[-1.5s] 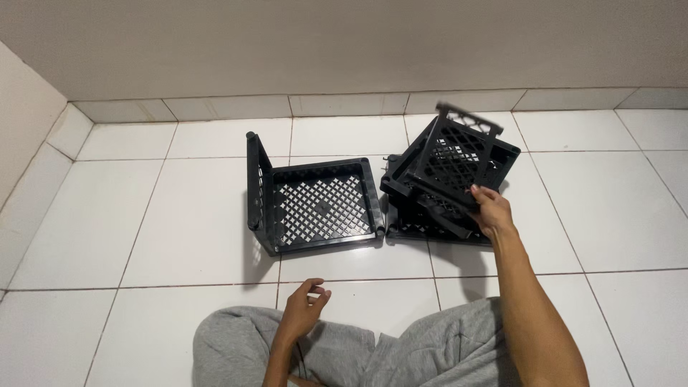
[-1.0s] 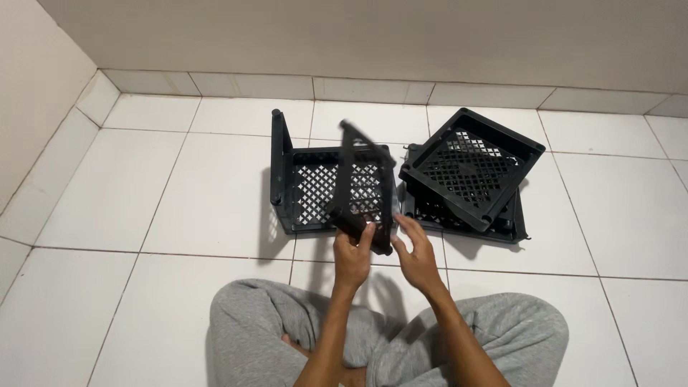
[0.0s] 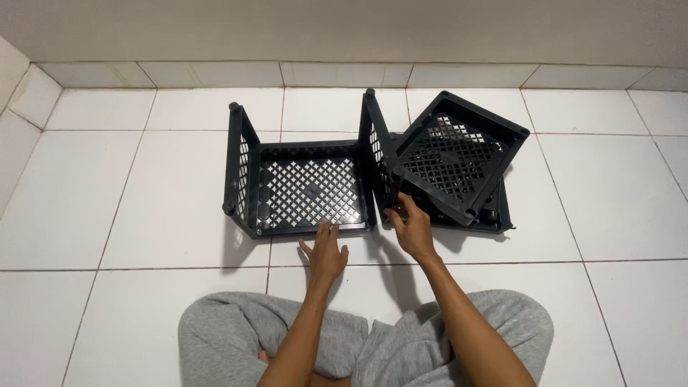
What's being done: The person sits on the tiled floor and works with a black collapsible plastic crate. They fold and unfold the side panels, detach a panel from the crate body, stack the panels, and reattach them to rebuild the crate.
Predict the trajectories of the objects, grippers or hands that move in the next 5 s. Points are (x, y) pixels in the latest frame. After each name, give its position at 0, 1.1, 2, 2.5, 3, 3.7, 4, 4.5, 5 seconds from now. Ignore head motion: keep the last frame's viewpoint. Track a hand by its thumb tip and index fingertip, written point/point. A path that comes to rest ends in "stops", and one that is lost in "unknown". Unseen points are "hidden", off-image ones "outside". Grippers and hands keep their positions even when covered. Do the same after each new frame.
black plastic crate base tray: (312, 190) (313, 188) (309, 275) stops
black lattice side panel: (378, 159) (372, 165) (394, 250) stops
black lattice tray: (451, 157) (451, 157) (462, 158) (480, 147) (429, 108) (323, 146) (328, 176) (321, 187) (323, 177)
left hand: (345, 248)/(335, 227) (371, 233)/(370, 223) (375, 235)/(373, 224) (372, 256)/(375, 247) (361, 244)/(331, 207) (222, 161)/(209, 150) (242, 219)/(241, 212) (245, 226)/(241, 218) (241, 207)/(247, 220)
right hand: (389, 210)/(392, 194) (398, 217)/(389, 195) (413, 184)/(418, 167) (451, 208)/(462, 191) (368, 230)/(381, 205) (428, 170)/(432, 152) (409, 190)/(411, 178) (396, 194)/(399, 187) (416, 185)/(409, 184)

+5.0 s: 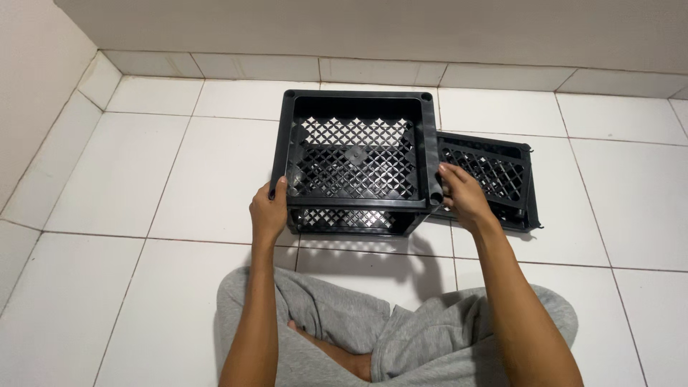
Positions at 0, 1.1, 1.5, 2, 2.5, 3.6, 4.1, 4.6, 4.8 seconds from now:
left hand: (283, 177)/(286, 190) (284, 182)/(266, 173) (391, 214)/(384, 197) (392, 210)/(386, 195) (271, 184)/(271, 185) (268, 131)/(276, 126) (285, 117)/(289, 116) (286, 115)/(284, 108) (288, 112)/(286, 106)
right hand: (441, 170)/(434, 171) (436, 193)/(443, 186) (431, 191)/(442, 178) (424, 152)/(430, 134) (312, 177)/(315, 150) (277, 128)/(287, 98) stops

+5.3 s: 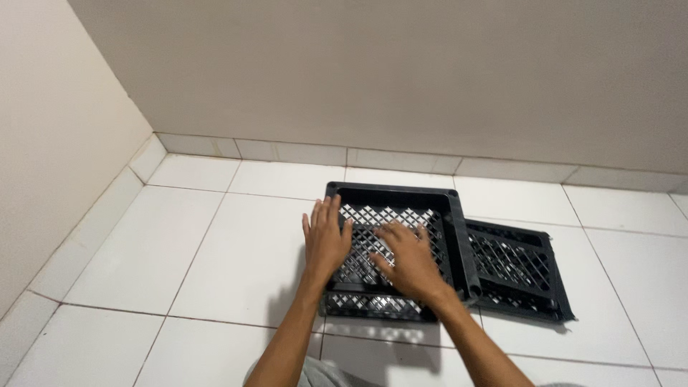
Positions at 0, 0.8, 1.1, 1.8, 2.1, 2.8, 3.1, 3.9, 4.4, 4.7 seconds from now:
black lattice side panel: (507, 263) (507, 263) (502, 262) (523, 247) (506, 240) (496, 226) (494, 220) (488, 217) (481, 209) (479, 212)
left hand: (350, 222)/(335, 198) (410, 316)/(414, 292) (409, 317)/(414, 293) (446, 315)/(429, 273) (505, 322)/(492, 307) (485, 310)/(477, 290) (485, 309)/(477, 285) (479, 304)/(474, 282) (477, 292)/(470, 267) (469, 296)/(468, 271)
right hand: (375, 260)/(379, 234) (521, 293)/(512, 291) (526, 281)/(514, 289) (561, 275)/(550, 265) (524, 268)/(501, 263) (490, 289)/(520, 259) (495, 290)/(523, 264) (483, 285)/(501, 264) (493, 185)/(492, 186) (533, 210)/(519, 203)

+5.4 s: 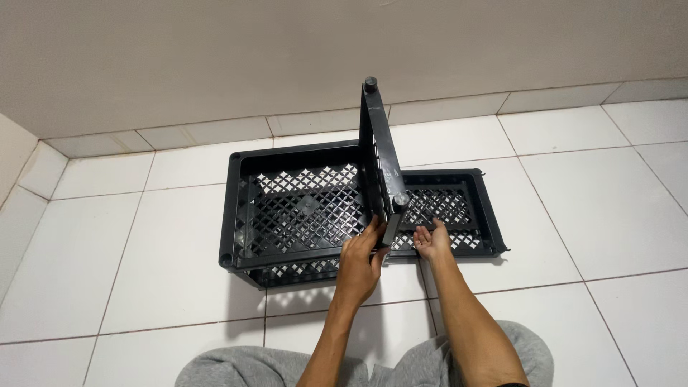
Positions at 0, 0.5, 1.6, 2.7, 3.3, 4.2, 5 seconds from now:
black lattice side panel: (432, 207) (435, 203) (224, 246) (171, 191) (191, 182) (199, 180) (197, 214)
left hand: (386, 249)/(383, 224) (387, 250)/(385, 226) (261, 291)/(303, 276) (228, 231)/(216, 221) (232, 245)/(227, 229) (241, 245)/(231, 236) (323, 297)/(306, 279)
right hand: (434, 211)/(426, 223) (439, 207)/(432, 215) (324, 273)/(323, 243) (234, 267)/(235, 242) (245, 194)/(237, 174) (229, 210)/(234, 180) (434, 257)/(438, 236)

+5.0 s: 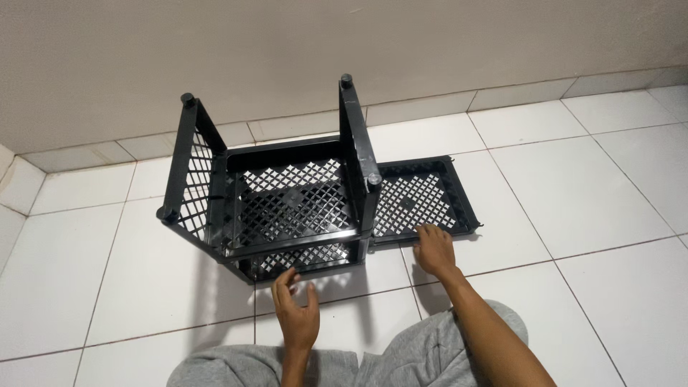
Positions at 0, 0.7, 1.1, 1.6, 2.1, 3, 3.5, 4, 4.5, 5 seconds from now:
black lattice side panel: (197, 177) (197, 177) (197, 177) (197, 177) (197, 177) (197, 177) (197, 177) (197, 177) (183, 182) (198, 229)
black lattice tray with corner hooks: (409, 202) (456, 157) (301, 79) (258, 136) (249, 138) (260, 137) (269, 135) (270, 129) (280, 134) (279, 131)
left hand: (311, 285)/(294, 269) (312, 297)/(310, 290) (311, 237)/(305, 220) (248, 247)/(248, 235) (263, 231)/(266, 221) (317, 201)/(316, 178) (113, 190)/(122, 190) (192, 186)/(199, 186) (187, 190)/(201, 192) (174, 174)/(190, 176)
right hand: (416, 245)/(418, 225) (442, 200)/(446, 187) (308, 186)/(303, 161) (255, 196)/(250, 173) (250, 206)/(235, 165) (363, 167)/(368, 140) (375, 154)/(381, 133) (216, 169)/(216, 142) (177, 127)/(184, 105) (349, 84)/(361, 60)

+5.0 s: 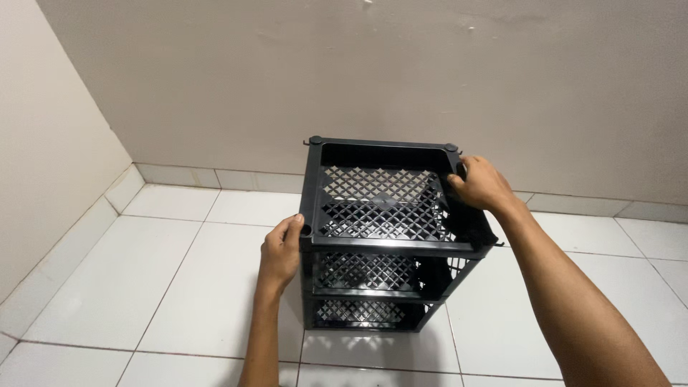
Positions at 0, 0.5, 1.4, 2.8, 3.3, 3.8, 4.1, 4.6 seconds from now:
black plastic crate base tray: (363, 314) (363, 314) (370, 318) (385, 319) stops
black lattice tray: (368, 274) (368, 274) (393, 276) (414, 285) stops
black lattice side panel: (456, 271) (456, 271) (467, 281) (459, 275) stops
left hand: (299, 218)/(302, 221) (291, 221)/(298, 226) (286, 226)/(298, 234) (374, 252)/(372, 229) (375, 250)/(378, 231) (408, 253)/(391, 230) (403, 259)/(389, 235) (378, 244)/(354, 228)
right hand: (449, 176)/(460, 159) (455, 174)/(472, 162) (453, 176)/(458, 164) (452, 218)/(467, 189) (383, 256)/(393, 226) (430, 247)/(443, 223) (430, 257)/(440, 237) (456, 267)/(488, 235)

